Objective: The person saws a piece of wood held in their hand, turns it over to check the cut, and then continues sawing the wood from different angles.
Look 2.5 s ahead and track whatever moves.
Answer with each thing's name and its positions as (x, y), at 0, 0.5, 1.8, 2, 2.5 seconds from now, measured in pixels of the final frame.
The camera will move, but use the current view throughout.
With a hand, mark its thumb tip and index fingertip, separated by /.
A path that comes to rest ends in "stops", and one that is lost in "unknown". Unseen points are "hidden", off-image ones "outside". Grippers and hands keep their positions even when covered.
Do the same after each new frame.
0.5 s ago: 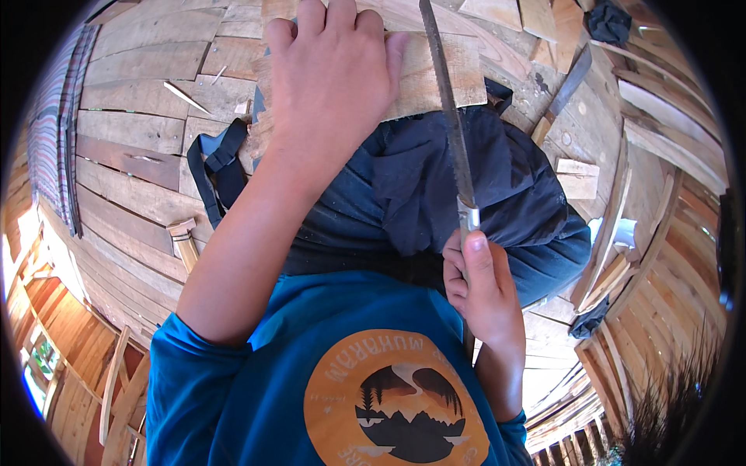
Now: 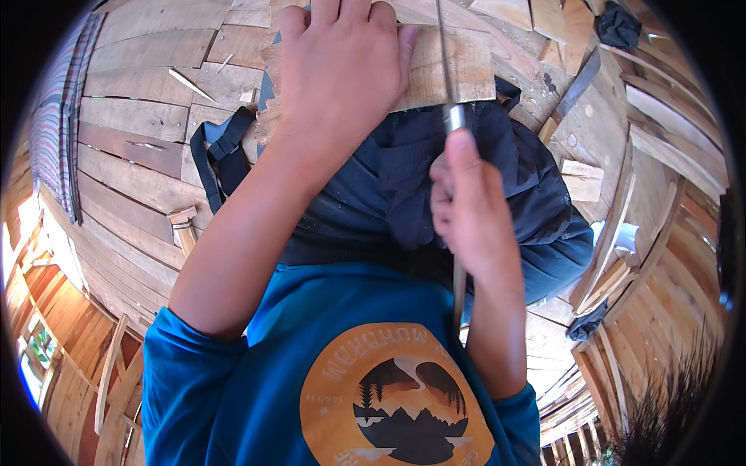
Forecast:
hand saw with wooden handle: (455, 116) (481, 72) (492, 174) (465, 92) (498, 174)
right hand: (471, 126)/(451, 191) (494, 82)/(469, 148) (507, 182)/(472, 231) (478, 97)/(455, 162) (511, 182)/(480, 239)

